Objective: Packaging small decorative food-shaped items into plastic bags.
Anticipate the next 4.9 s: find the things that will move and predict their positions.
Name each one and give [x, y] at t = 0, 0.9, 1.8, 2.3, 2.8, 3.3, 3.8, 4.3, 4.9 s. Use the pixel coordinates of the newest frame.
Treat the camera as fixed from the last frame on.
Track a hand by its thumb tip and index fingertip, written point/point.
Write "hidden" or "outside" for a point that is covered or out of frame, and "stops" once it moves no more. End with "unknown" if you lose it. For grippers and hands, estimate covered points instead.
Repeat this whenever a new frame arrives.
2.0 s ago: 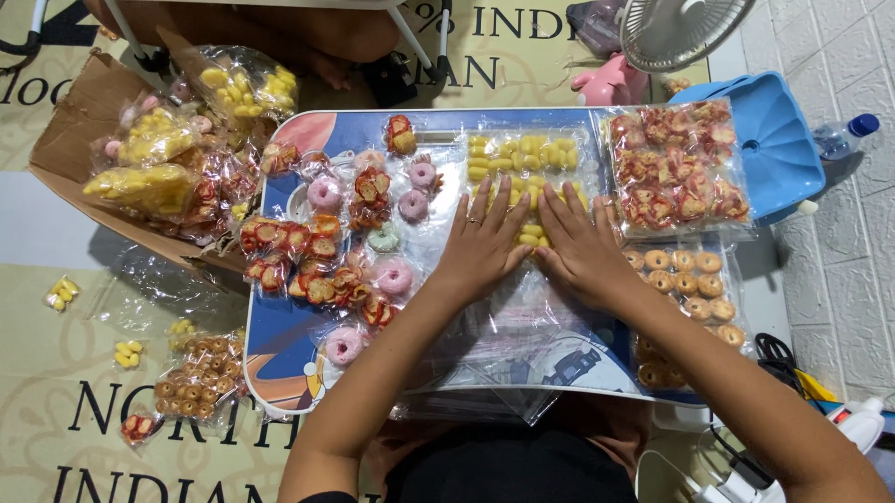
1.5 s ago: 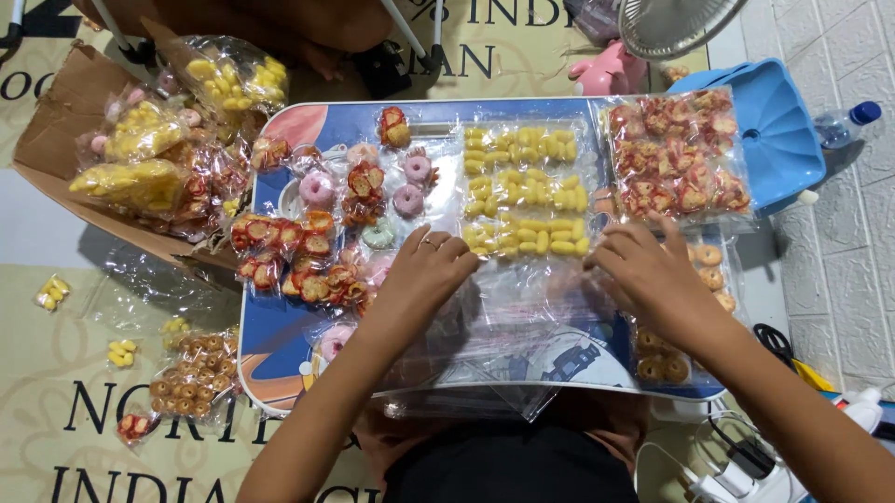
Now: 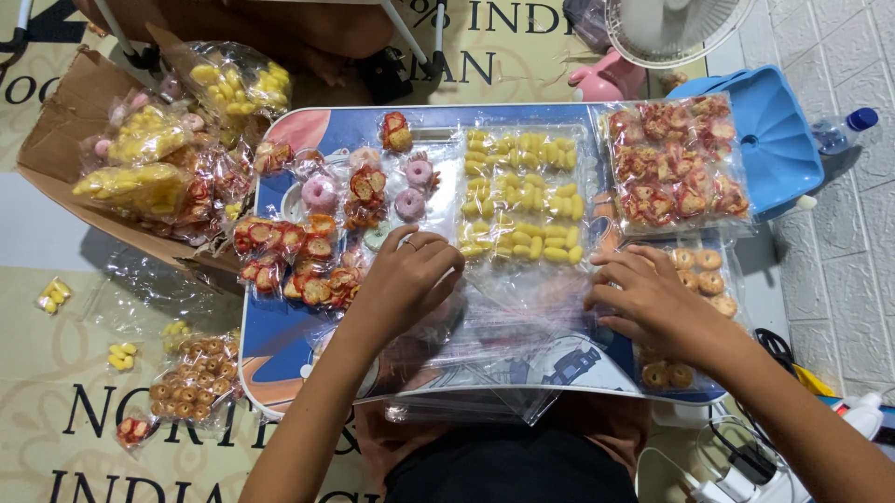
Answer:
left hand: [455, 272]/[456, 270] [444, 263]/[446, 260] [449, 253]/[445, 246] [461, 232]/[453, 230] [455, 232]/[447, 232] [455, 224]/[442, 229] [456, 224]/[441, 231] [549, 271]/[556, 218] [543, 272]/[546, 213]
right hand: [599, 324]/[593, 304] [582, 315]/[582, 301] [600, 276]/[595, 272] [602, 248]/[593, 247] [587, 247]/[582, 246] [581, 239]/[584, 240] [579, 245]/[587, 243] [575, 242]/[584, 240] [541, 290]/[548, 227]

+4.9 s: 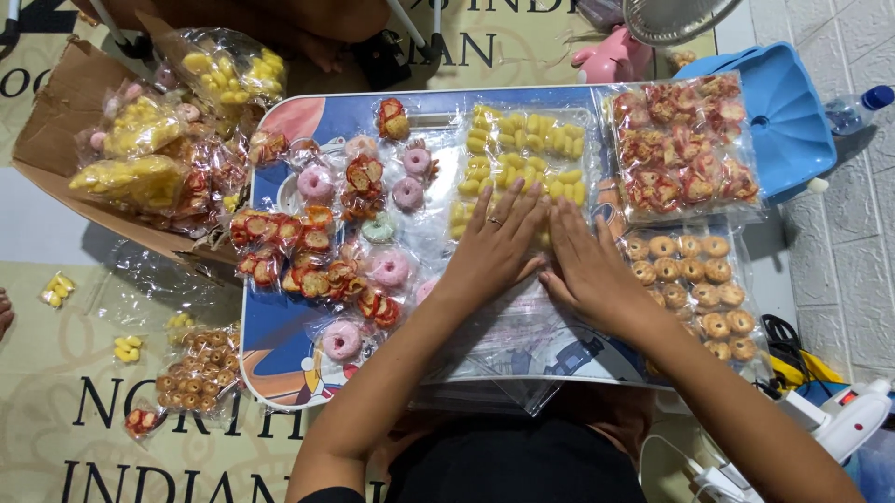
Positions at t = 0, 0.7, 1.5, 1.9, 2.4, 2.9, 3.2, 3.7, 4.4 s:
clear plastic bag of yellow food-shaped pieces: [520, 176] [525, 175] [527, 173] [527, 169] [527, 165] [525, 164] [523, 161] [663, 106] [745, 110]
left hand: [544, 261]/[547, 200] [523, 262]/[513, 184] [507, 253]/[512, 183] [490, 233]/[518, 194] [494, 230]/[521, 201] [509, 224]/[525, 192] [516, 220]/[502, 165] [508, 212]/[485, 155] [505, 211]/[488, 155]
right hand: [542, 279]/[549, 215] [527, 275]/[540, 210] [509, 277]/[519, 212] [508, 275]/[519, 210] [515, 263]/[526, 201] [538, 221]/[526, 178] [566, 225]/[549, 175] [699, 157]/[672, 151] [767, 150]/[740, 126]

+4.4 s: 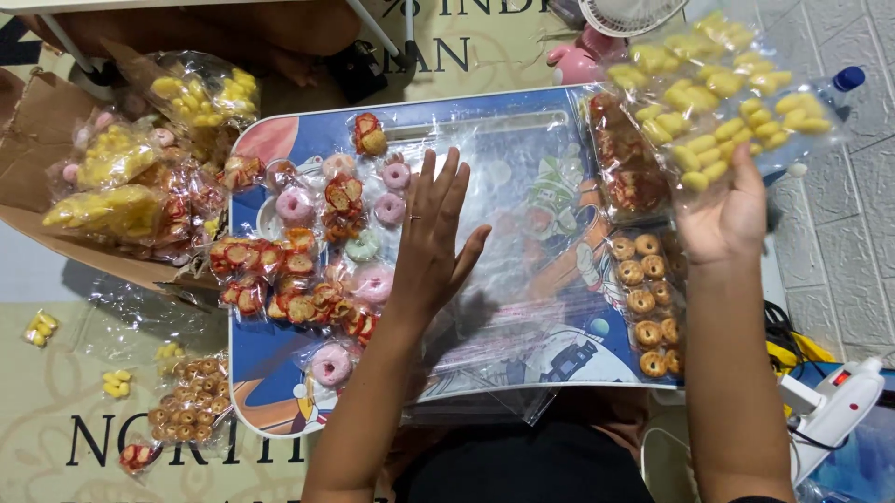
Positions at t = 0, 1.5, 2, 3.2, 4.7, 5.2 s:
clear plastic bag of yellow food-shaped pieces: [719, 103] [686, 120] [681, 123] [673, 128] stops
right hand: [743, 143]/[715, 119] [687, 190]/[694, 169] [679, 207]/[694, 195] [629, 112]/[650, 64] [623, 117]/[648, 70] [617, 123]/[645, 76]

